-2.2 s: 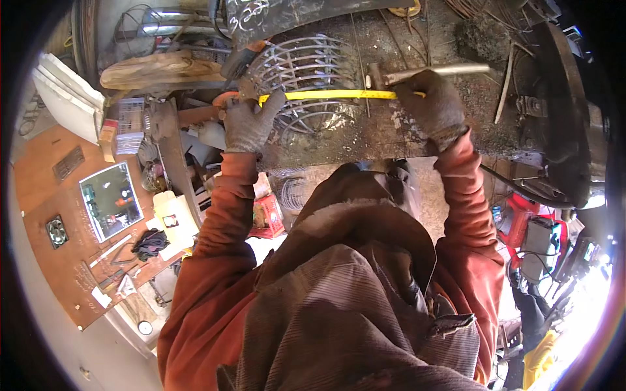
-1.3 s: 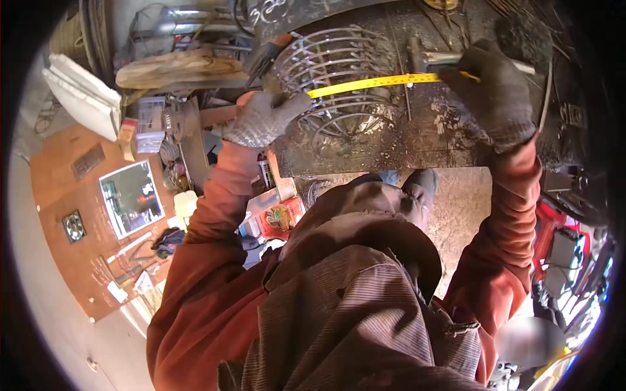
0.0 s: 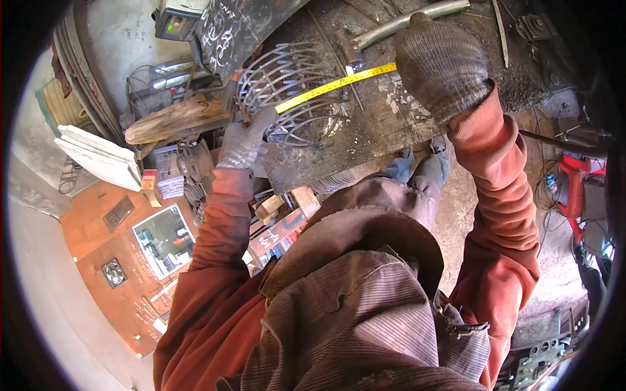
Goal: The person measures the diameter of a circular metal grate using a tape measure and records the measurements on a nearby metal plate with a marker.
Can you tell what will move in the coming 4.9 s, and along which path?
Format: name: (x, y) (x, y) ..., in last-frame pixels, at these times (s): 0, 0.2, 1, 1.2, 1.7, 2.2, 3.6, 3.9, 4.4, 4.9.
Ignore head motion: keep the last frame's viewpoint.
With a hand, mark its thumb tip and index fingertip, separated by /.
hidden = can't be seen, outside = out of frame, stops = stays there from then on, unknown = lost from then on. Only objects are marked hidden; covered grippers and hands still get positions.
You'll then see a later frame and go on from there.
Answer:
yellow tape measure: (335, 85) (327, 89) (317, 92) (314, 93) (328, 85) (299, 98) (285, 108) (282, 108) (289, 104) (299, 96)
left hand: (272, 109)/(262, 110) (270, 108)/(265, 119) (275, 116)/(262, 123) (279, 112)/(260, 103) (282, 108)/(257, 109) (288, 112)/(264, 116) (262, 129)/(253, 118) (266, 126)/(258, 112) (268, 123)/(268, 107) (284, 101)/(280, 99)
right hand: (408, 50)/(413, 47) (392, 58)/(393, 52) (358, 56)/(355, 48) (351, 53)/(348, 46) (403, 31)/(405, 28) (318, 86)/(338, 66) (311, 92)/(335, 73) (306, 92)/(329, 73) (311, 92)/(330, 75) (313, 93)/(335, 75)

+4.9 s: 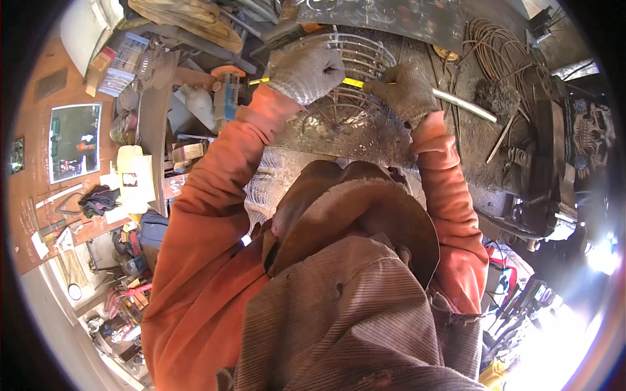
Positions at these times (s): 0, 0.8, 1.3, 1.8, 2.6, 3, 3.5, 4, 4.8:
yellow tape measure: (352, 82) (391, 98) (385, 96) (378, 99) (387, 96) (353, 82) (333, 80) (330, 63) (323, 61)
left hand: (345, 77)/(338, 72) (344, 76)/(329, 73) (337, 73)/(323, 67) (338, 75)/(321, 68) (342, 77)/(326, 74) (341, 75)/(328, 71) (290, 78)/(290, 78) (306, 85)/(308, 81) (303, 89)/(308, 84)
right hand: (367, 89)/(383, 88) (438, 125)/(452, 133) (437, 112)/(440, 114) (429, 107)/(431, 107) (437, 114)/(443, 115) (370, 87)/(386, 82) (378, 84)/(398, 83) (346, 27)/(366, 11) (328, 24)/(344, 9)

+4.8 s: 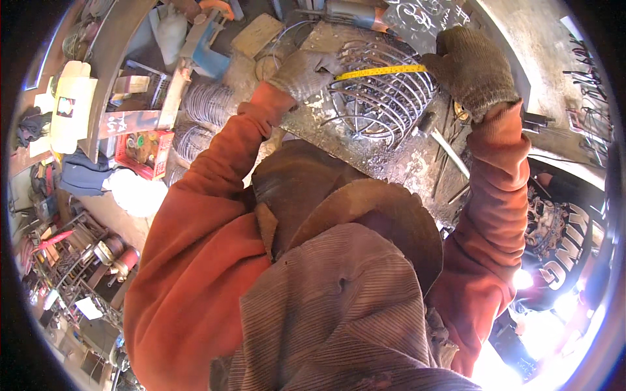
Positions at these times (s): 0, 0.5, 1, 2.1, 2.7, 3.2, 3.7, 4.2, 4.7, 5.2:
yellow tape measure: (381, 70) (380, 76) (371, 79) (374, 91) (378, 94) (378, 95) (376, 95) (357, 71) (396, 117) (397, 119)
left hand: (330, 76)/(337, 73) (336, 85)/(337, 74) (337, 84)/(334, 75) (337, 84)/(332, 78) (351, 88)/(329, 81) (352, 87)/(327, 81) (350, 85)/(333, 69) (395, 109)/(389, 104) (392, 101)/(387, 93) (390, 101)/(386, 94)
right hand: (427, 56)/(445, 53) (426, 71)/(446, 73) (411, 75)/(426, 75) (411, 114)/(416, 114) (405, 112)/(409, 114) (407, 116)/(407, 116) (405, 114)/(406, 114) (397, 111)/(399, 110) (412, 140)/(404, 139) (423, 160)/(420, 159)

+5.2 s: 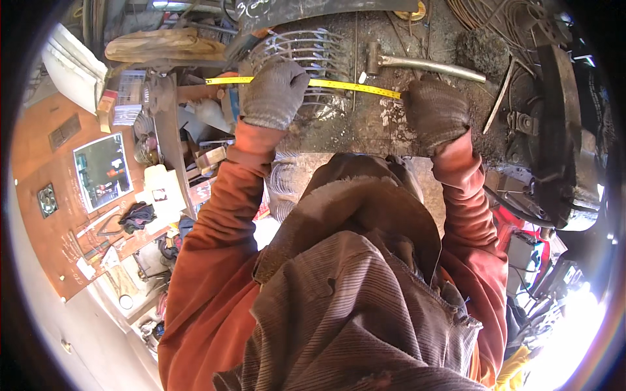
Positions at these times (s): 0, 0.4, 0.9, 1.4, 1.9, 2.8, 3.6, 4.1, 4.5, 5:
yellow tape measure: (333, 84) (326, 86) (333, 87) (332, 95) (320, 95) (327, 98) (320, 95) (320, 87) (321, 84) (308, 84)
metal-handled hammer: (421, 64) (421, 64) (421, 64) (421, 64) (421, 64) (427, 64) (468, 78) stops
thin straight metal rod: (355, 64) (355, 64) (355, 64) (355, 64) (355, 64) (363, 64) (406, 67) stops
left hand: (306, 78)/(301, 75) (302, 75)/(298, 74) (303, 81)/(299, 77) (299, 86)/(296, 81) (299, 85)/(297, 80) (303, 84)/(299, 81) (304, 83)/(302, 78) (304, 85)/(302, 78) (308, 84)/(303, 78) (318, 83)/(305, 77)
right hand: (410, 99)/(413, 98) (387, 95)/(387, 91) (395, 100)/(394, 94) (400, 123)/(407, 125) (359, 107)/(353, 103) (376, 103)/(378, 100) (342, 108)/(353, 101) (346, 95)/(361, 90) (342, 84)/(359, 86) (333, 82)/(345, 82)

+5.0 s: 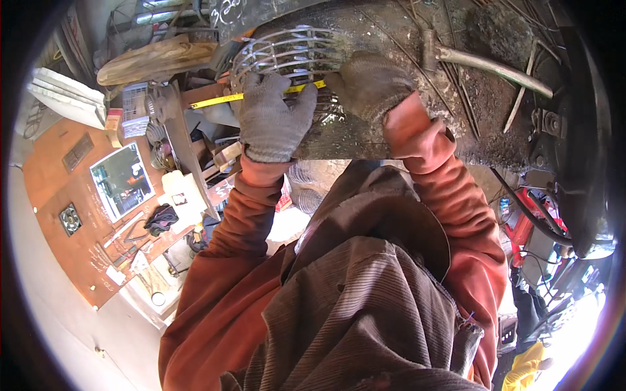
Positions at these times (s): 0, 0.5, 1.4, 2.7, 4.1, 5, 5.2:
yellow tape measure: (298, 88) (331, 82) (331, 82) (319, 82) (196, 49) (276, 35) (297, 56)
left hand: (308, 87)/(293, 82) (309, 81)/(286, 78) (311, 84)/(283, 85) (251, 102)/(249, 95) (271, 92)/(270, 86) (273, 95)/(274, 93) (269, 101)/(268, 94)
right hand: (326, 81)/(342, 78) (387, 79)/(390, 76) (370, 67)/(379, 63) (395, 64)/(412, 61) (67, 52)/(88, 12) outside outside

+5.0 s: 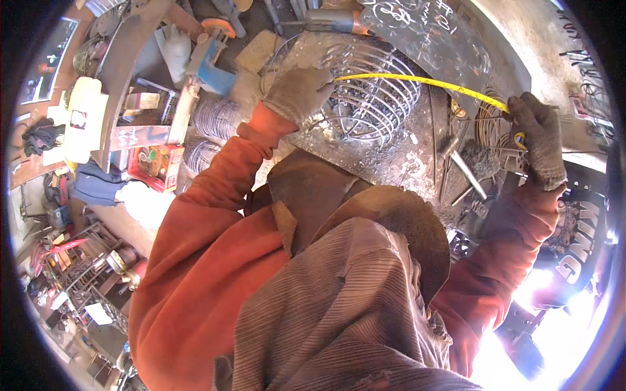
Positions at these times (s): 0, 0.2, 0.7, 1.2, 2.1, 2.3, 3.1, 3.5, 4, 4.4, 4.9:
yellow tape measure: (425, 81) (419, 101) (411, 111) (391, 99) (364, 93) (364, 93) (361, 95) stops
left hand: (328, 87)/(323, 84) (326, 90)/(324, 83) (328, 90)/(326, 83) (330, 89)/(330, 75) (325, 91)/(332, 72) (324, 91)/(329, 72) (322, 86)/(320, 77) (322, 89)/(320, 80) (341, 83)/(312, 84) (333, 79)/(303, 82) (335, 78)/(302, 78)
right hand: (510, 101)/(511, 118) (497, 132)/(499, 147) (478, 158)/(483, 161) (431, 128)/(435, 120) (416, 134)/(398, 111) (414, 134)/(398, 112) (413, 133)/(399, 111) (409, 131)/(396, 107) (398, 128)/(386, 106) (393, 136)/(383, 112) (396, 135)/(388, 110)

